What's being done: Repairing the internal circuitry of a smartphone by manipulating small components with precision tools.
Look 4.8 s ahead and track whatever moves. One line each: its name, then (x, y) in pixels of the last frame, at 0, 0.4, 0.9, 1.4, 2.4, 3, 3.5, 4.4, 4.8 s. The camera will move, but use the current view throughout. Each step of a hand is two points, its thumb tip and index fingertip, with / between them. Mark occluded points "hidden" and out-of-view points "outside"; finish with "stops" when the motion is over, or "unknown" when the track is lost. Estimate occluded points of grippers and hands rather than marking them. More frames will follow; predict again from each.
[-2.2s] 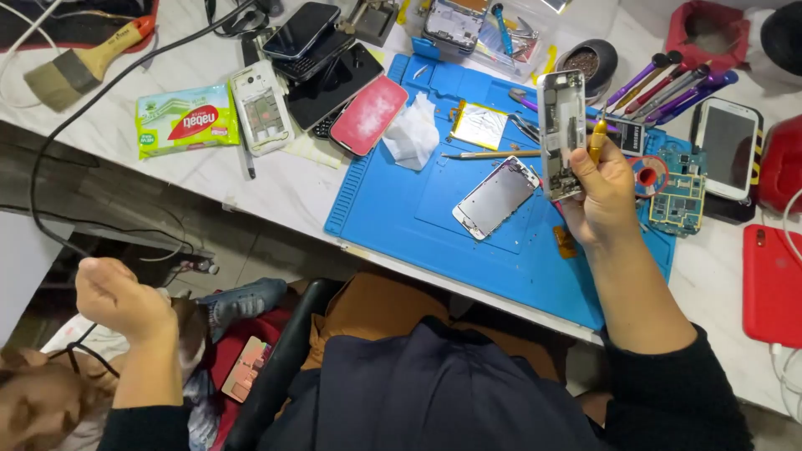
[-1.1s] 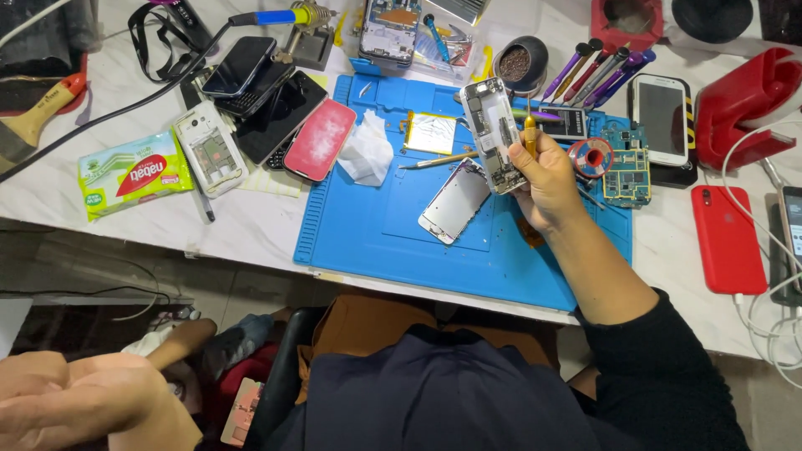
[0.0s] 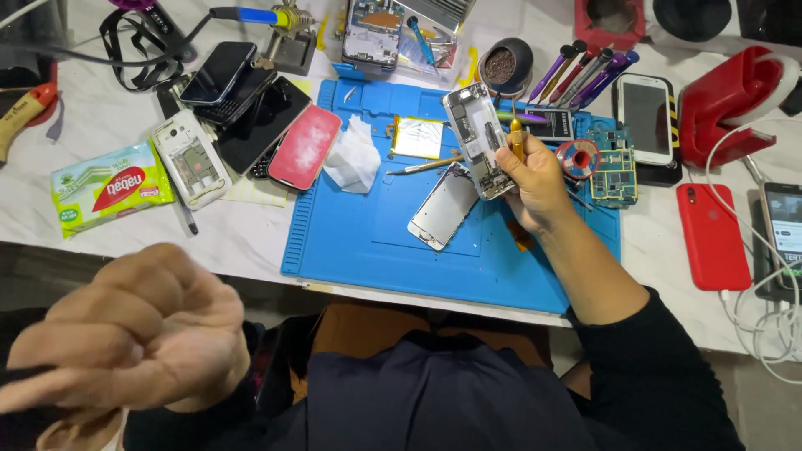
opened silver smartphone housing: (479, 140) (488, 138) (487, 141) (487, 146) (490, 130) (437, 120) (436, 134) (436, 144) (432, 132)
gold precision screwdriver: (516, 138) (530, 140) (529, 141) (526, 145) (529, 139) (508, 143) (495, 160) (510, 143) (493, 169)
black soldering iron cord: (69, 55) (102, 178) (89, 193) (139, 194) (172, 185) stops
left hand: (42, 394)/(128, 347) (198, 169)/(219, 158) (176, 226)/(169, 226) (155, 235)/(19, 291) (468, 135)/(424, 73) (412, 93)/(463, 94) (401, 83)/(458, 85) (405, 100)/(460, 103) (400, 89)/(457, 90)
right hand: (496, 151)/(496, 139) (508, 150)/(517, 144) (507, 151)/(515, 144) (505, 151)/(513, 143) (503, 144)/(514, 139) (504, 155)/(498, 154) (491, 173)/(493, 151) (508, 158)/(517, 142) (483, 173)/(487, 158)

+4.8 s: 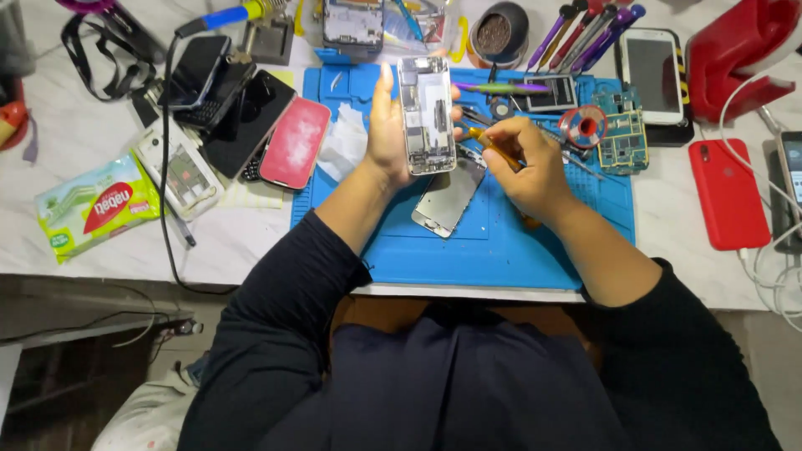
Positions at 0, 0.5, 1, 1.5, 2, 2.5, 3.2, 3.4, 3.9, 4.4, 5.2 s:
opened silver smartphone housing: (427, 115) (446, 133) (449, 133) (449, 138) (451, 135) (451, 136) (452, 137) (451, 138) (450, 139) (448, 137) (450, 146)
left hand: (388, 73)/(449, 68) (433, 80)/(478, 77) (443, 88)/(483, 78) (445, 94)/(481, 84) (450, 92)/(480, 80) (445, 94)/(479, 81) (440, 93)/(479, 83) (440, 92)/(478, 83) (439, 91)/(477, 82) (442, 93)/(476, 82) (457, 98)/(472, 84)

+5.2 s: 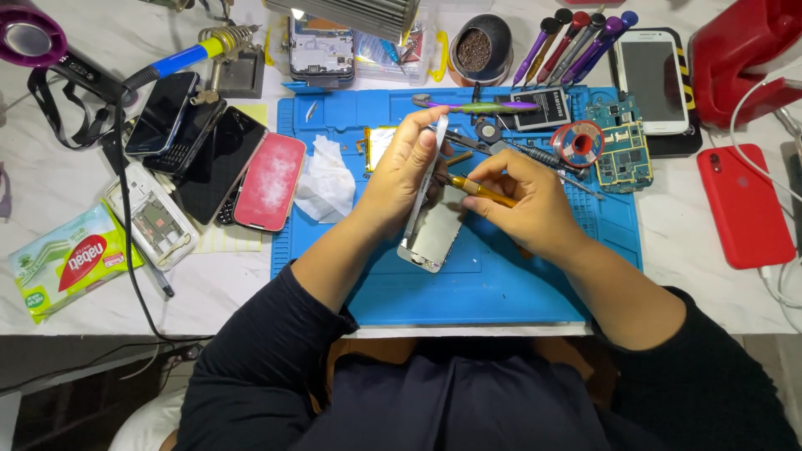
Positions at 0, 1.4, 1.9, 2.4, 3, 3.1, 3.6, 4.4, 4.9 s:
opened silver smartphone housing: (425, 182) (422, 173) (416, 165) (418, 167) (423, 165) (425, 165) (427, 166) (416, 161) (389, 153)
gold precision screwdriver: (476, 189) (452, 203) (456, 203) (467, 192) (476, 184) (477, 183) (488, 172) stops
left hand: (427, 131)/(446, 110) (412, 126)/(428, 111) (404, 116)/(436, 110) (408, 122)/(426, 100) (401, 121)/(464, 119) (404, 122)/(465, 120) (407, 123)/(461, 122) (391, 115)/(444, 113) (349, 115)/(409, 98)
right hand: (464, 197)/(468, 171) (462, 208)/(450, 196) (470, 207)/(458, 199) (470, 195)/(459, 184) (475, 187)/(470, 178) (475, 187)/(470, 178) (489, 176)/(483, 164) (495, 171)/(489, 160) (493, 174)/(493, 157)

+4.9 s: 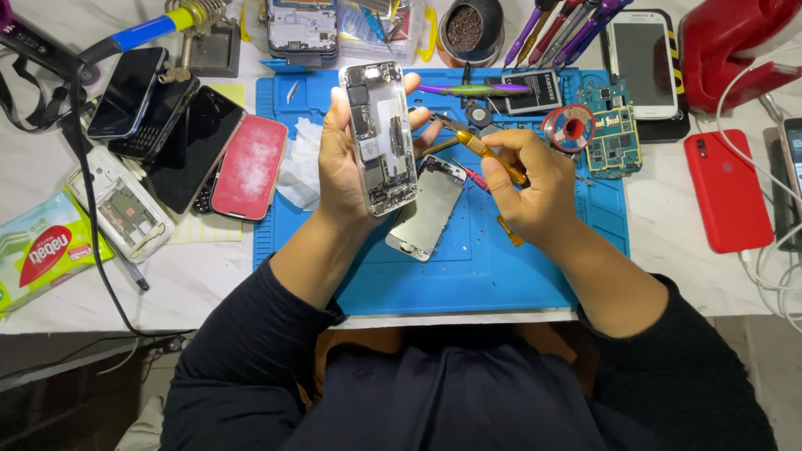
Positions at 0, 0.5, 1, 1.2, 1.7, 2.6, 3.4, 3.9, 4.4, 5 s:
opened silver smartphone housing: (380, 138) (373, 136) (408, 149) (414, 156) (417, 159) (415, 154) (413, 152) (414, 160) (417, 158) (410, 147)
gold precision screwdriver: (484, 152) (481, 155) (464, 174) (469, 168) (470, 169) (466, 169) (466, 165) (550, 110) (534, 106) (516, 101)
left hand: (336, 96)/(399, 78) (327, 95)/(392, 74) (387, 104)/(430, 101) (395, 108)/(438, 111) (404, 107)/(446, 116) (396, 107)/(448, 110) (395, 101)/(449, 110) (409, 104)/(442, 96) (413, 104)/(443, 99) (387, 103)/(436, 102)
right hand: (488, 160)/(487, 143) (485, 162)/(481, 147) (466, 178)/(465, 168) (470, 172)/(468, 161) (470, 170)/(464, 161) (466, 172)/(463, 158) (470, 170)/(467, 157) (553, 133)/(555, 106) (681, 167)/(683, 116) (531, 128)/(542, 97)

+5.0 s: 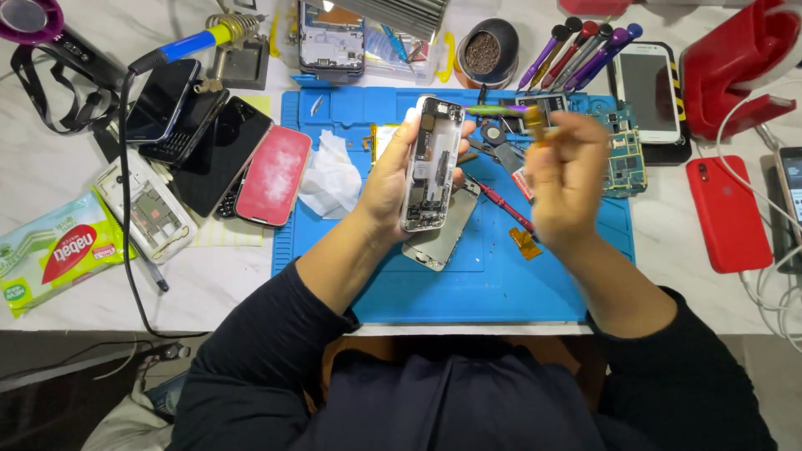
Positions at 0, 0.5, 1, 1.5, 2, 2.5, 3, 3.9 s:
gold precision screwdriver: (538, 125) (553, 173) (477, 177) (490, 173) (485, 173) (494, 169) (482, 176) (480, 178)
right hand: (550, 150)/(562, 122) (563, 188)/(570, 176) (481, 181)/(474, 168) (487, 178)/(486, 158) (481, 179)/(483, 159) (489, 176)/(486, 158) (486, 179)/(478, 167) (484, 180)/(478, 170)

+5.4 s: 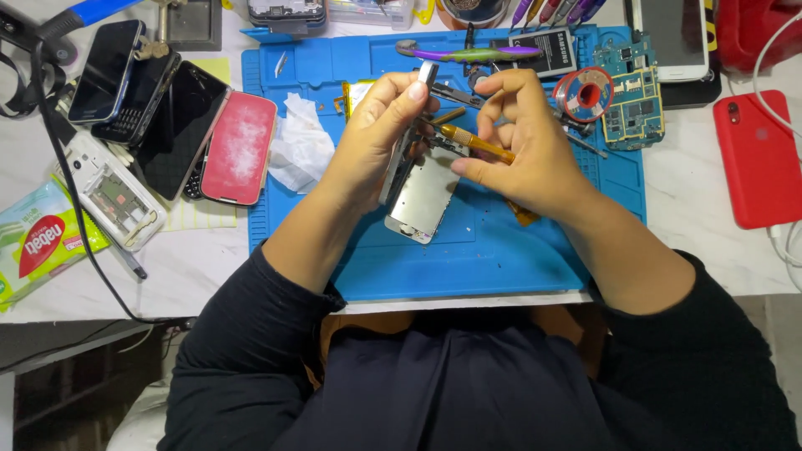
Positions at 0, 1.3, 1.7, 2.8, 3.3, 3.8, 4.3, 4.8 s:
opened silver smartphone housing: (407, 135) (379, 111) (366, 108) (316, 95) (327, 103) (383, 103) (362, 93) (348, 95)
gold precision screwdriver: (474, 142) (490, 174) (422, 176) (427, 171) (425, 176) (448, 167) (466, 112) (423, 161)
left hand: (420, 88)/(427, 92) (334, 58)/(405, 57) (314, 59)/(381, 49) (260, 60)/(312, 46) (267, 60)/(319, 46) (319, 52)/(412, 49) (290, 61)/(381, 45) (294, 60)/(356, 31)
right hand: (458, 158)/(479, 93) (483, 186)/(487, 171) (434, 182)/(411, 171) (431, 184)/(413, 168) (431, 184)/(415, 168) (440, 160)/(426, 158) (467, 133)/(462, 95) (448, 171)/(439, 163)

